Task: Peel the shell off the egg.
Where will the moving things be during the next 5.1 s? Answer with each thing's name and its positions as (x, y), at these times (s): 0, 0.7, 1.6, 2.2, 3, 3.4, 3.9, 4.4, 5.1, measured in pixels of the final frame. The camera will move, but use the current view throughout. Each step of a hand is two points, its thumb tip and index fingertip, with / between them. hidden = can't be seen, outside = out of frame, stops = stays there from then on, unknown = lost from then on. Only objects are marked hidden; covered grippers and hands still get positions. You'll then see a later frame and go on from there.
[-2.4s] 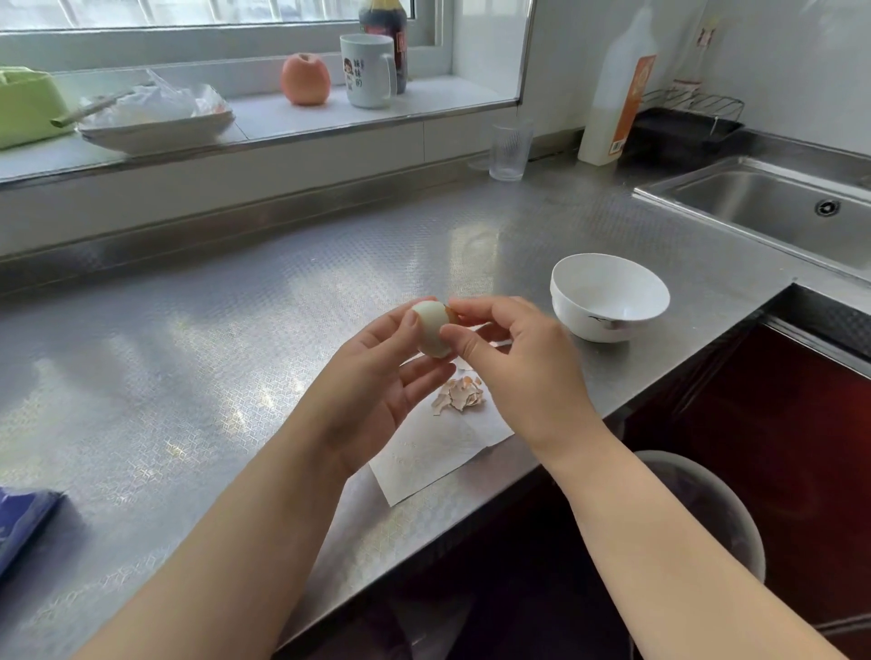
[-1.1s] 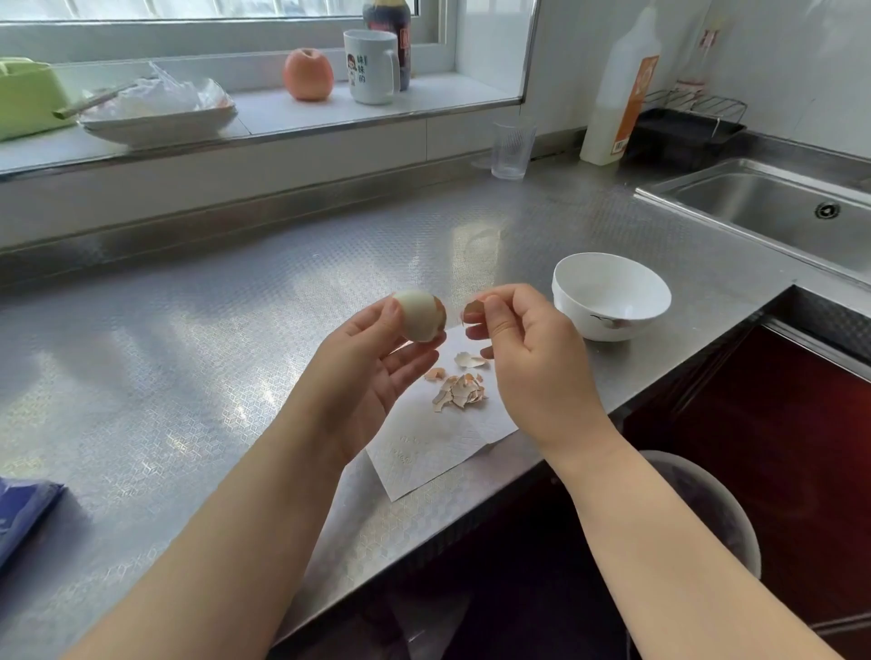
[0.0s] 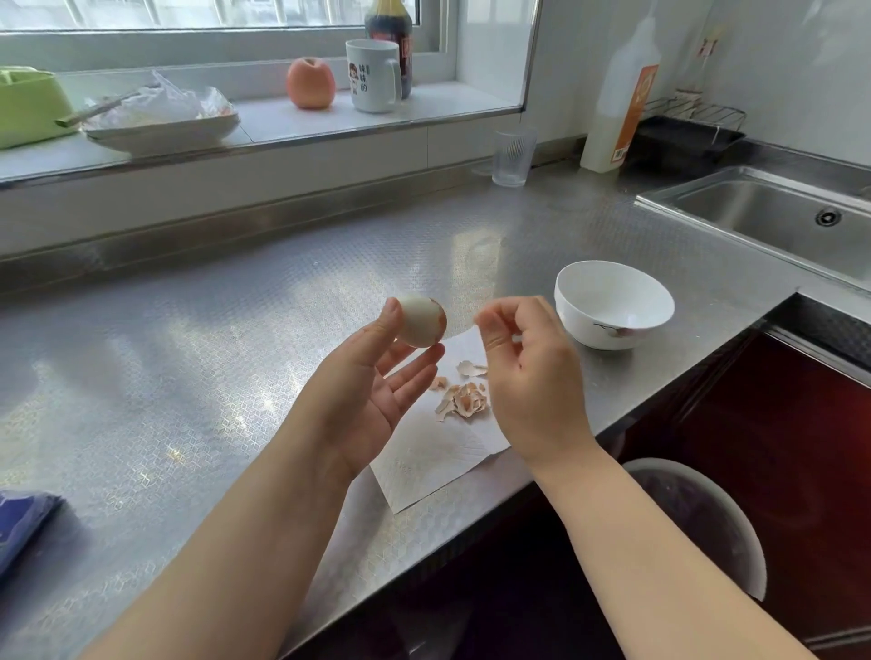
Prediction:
boiled egg: (421, 321) (439, 344) (443, 349) (420, 324) (440, 339) (433, 337) (422, 327) (419, 320) (436, 341)
left hand: (397, 300)/(423, 309) (445, 344)/(451, 325) (452, 352)/(451, 328) (418, 328)/(426, 310) (445, 348)/(445, 321) (440, 343)/(437, 323) (414, 326)/(428, 320) (417, 328)/(418, 309) (450, 354)/(438, 324)
right hand: (488, 307)/(478, 325) (456, 337)/(456, 328) (478, 321)/(477, 328) (468, 343)/(461, 339) (464, 326)/(457, 315) (466, 324)/(461, 310) (474, 316)/(467, 297) (475, 360)/(447, 333) (464, 318)/(457, 320)

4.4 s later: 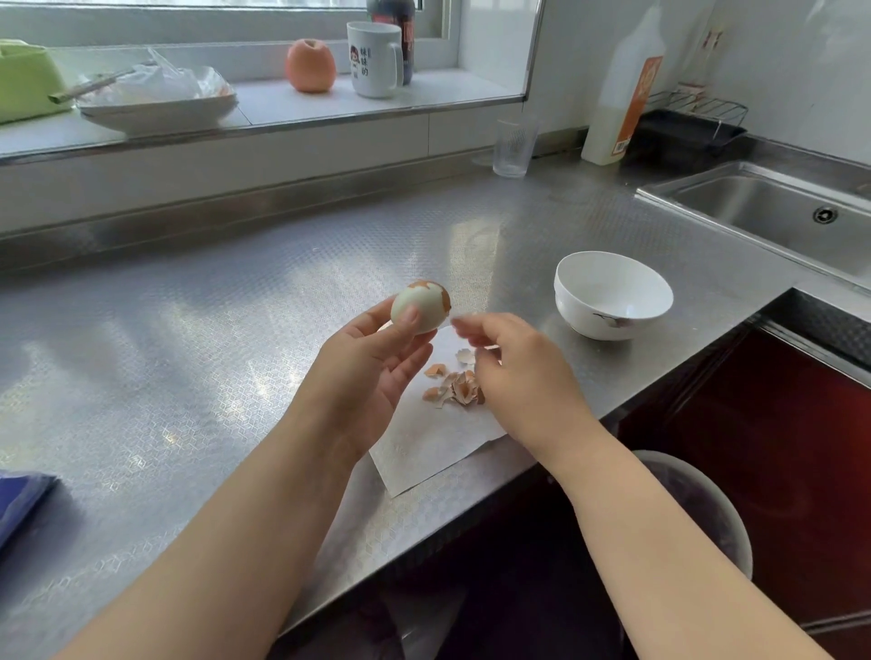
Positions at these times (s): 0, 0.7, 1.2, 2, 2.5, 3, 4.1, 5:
boiled egg: (421, 306) (437, 327) (434, 323) (442, 321) (447, 335) (429, 318) (443, 335) (438, 330)
left hand: (418, 313)/(420, 295) (452, 340)/(440, 310) (434, 337)/(433, 303) (439, 334)/(436, 295) (459, 339)/(446, 311) (428, 316)/(425, 297) (461, 346)/(455, 318) (441, 329)/(451, 313)
right hand: (476, 347)/(449, 320) (466, 304)/(460, 306) (482, 301)/(470, 286) (453, 316)/(454, 290) (472, 304)/(466, 307) (483, 297)/(470, 302) (460, 322)/(454, 303) (482, 307)/(479, 305)

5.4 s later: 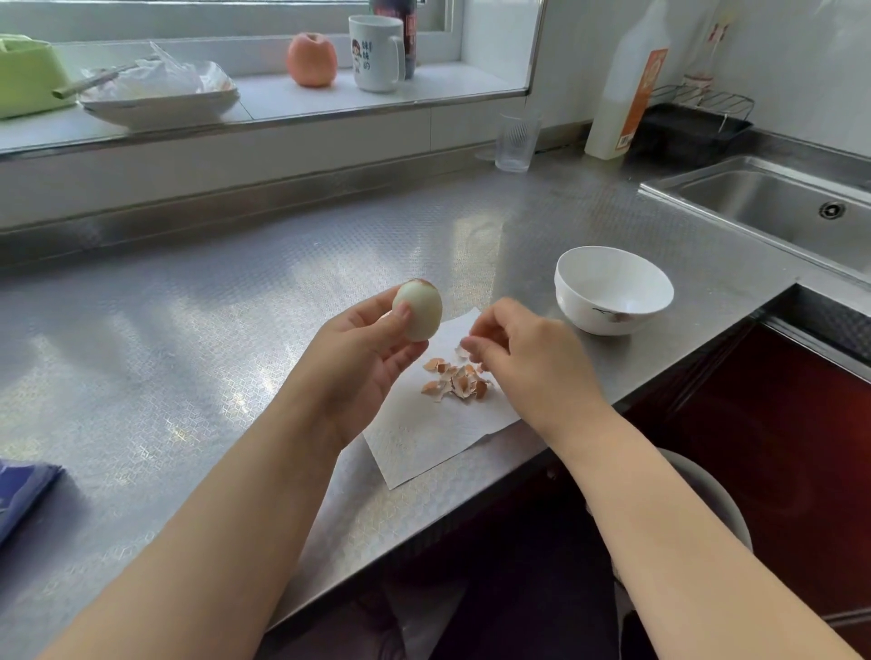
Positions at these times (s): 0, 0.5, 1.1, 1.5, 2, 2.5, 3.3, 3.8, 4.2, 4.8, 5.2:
boiled egg: (418, 309) (444, 321) (451, 329) (446, 330) (428, 302) (445, 310) (439, 327) (421, 312) (438, 316) (447, 329) (455, 331)
left hand: (409, 308)/(422, 293) (426, 319)/(448, 305) (464, 339)/(455, 306) (449, 333)/(450, 306) (420, 310)/(436, 292) (439, 310)/(456, 295) (442, 317)/(450, 297) (418, 301)/(429, 284) (424, 311)/(439, 299) (455, 343)/(451, 307) (452, 347)/(457, 309)
right hand: (464, 337)/(472, 338) (485, 296)/(475, 279) (469, 309)/(462, 295) (472, 305)/(467, 307) (476, 329)/(466, 307) (456, 309)/(460, 281) (460, 304)/(456, 303) (480, 317)/(475, 307) (478, 299)/(462, 267) (463, 315)/(458, 307) (489, 287)/(478, 300)

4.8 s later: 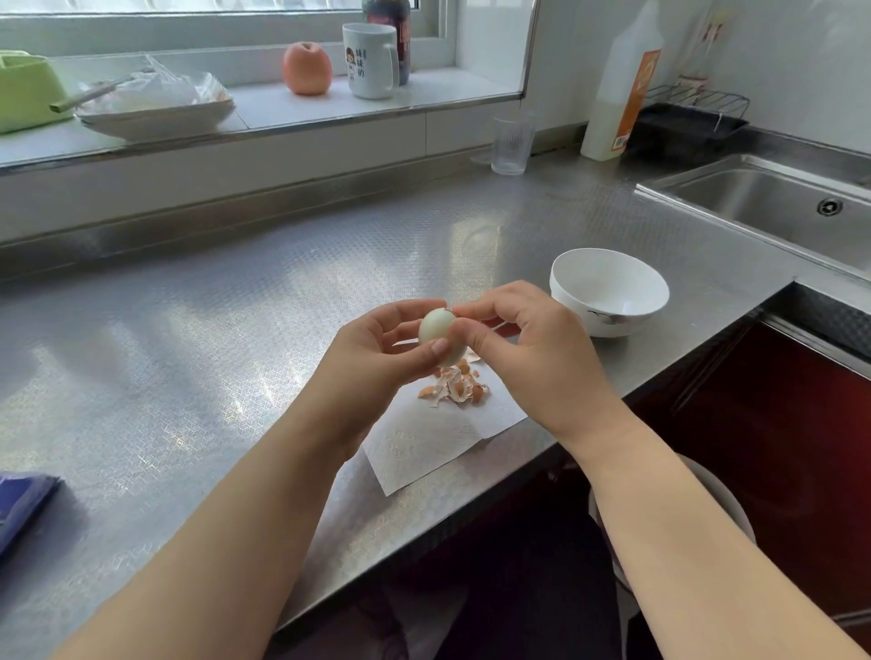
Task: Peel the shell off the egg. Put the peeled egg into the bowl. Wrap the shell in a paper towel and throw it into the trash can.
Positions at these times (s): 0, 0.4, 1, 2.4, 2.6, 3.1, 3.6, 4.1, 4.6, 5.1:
boiled egg: (441, 335) (449, 337) (440, 330) (457, 329) (521, 292) (588, 292) (587, 301) stops
brown eggshell pieces: (457, 384) (457, 384) (457, 384) (457, 384) (457, 384) (457, 384) (457, 384) (457, 384) (453, 380) (439, 401)
left hand: (448, 349)/(445, 313) (446, 353)/(450, 314) (448, 342)/(448, 300) (456, 322)/(454, 316) (452, 319)/(461, 312) (415, 320)/(425, 314) (363, 357)/(337, 354) (384, 355)/(371, 345) (319, 369)/(392, 349) (410, 358)/(403, 359)
right hand: (456, 321)/(451, 312) (481, 292)/(471, 306) (442, 316)/(448, 308) (443, 337)/(463, 307) (508, 296)/(523, 282) (582, 290)/(600, 290) (518, 376)/(541, 360) (522, 368)/(533, 362) (497, 348)/(498, 349) (464, 378)/(452, 377)

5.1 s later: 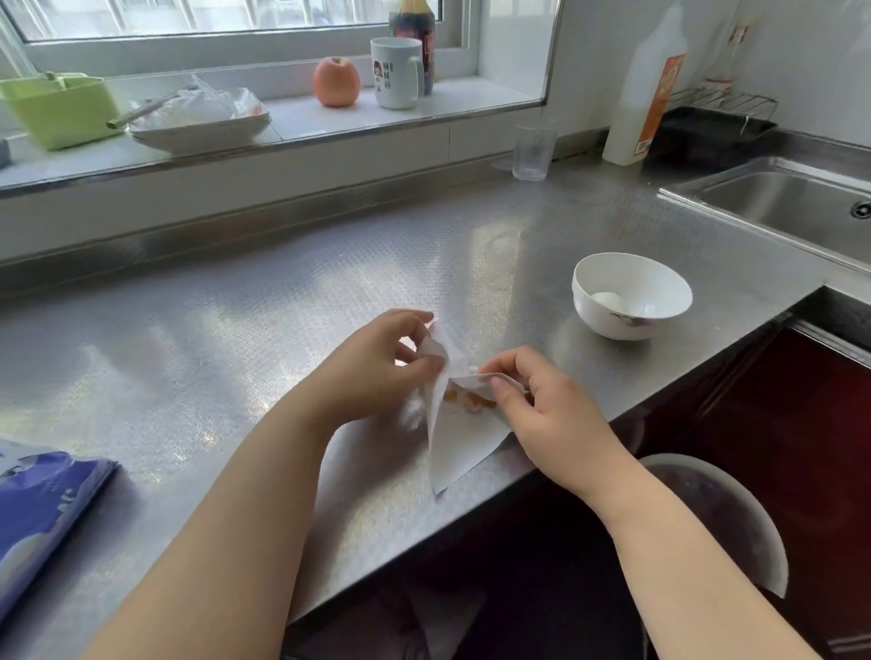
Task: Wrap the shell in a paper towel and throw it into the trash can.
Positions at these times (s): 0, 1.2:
white paper towel: (460, 412) (833, 502)
left hand: (436, 357)/(430, 359) (771, 486)/(773, 456)
right hand: (489, 377)/(477, 376) (745, 470)/(750, 478)

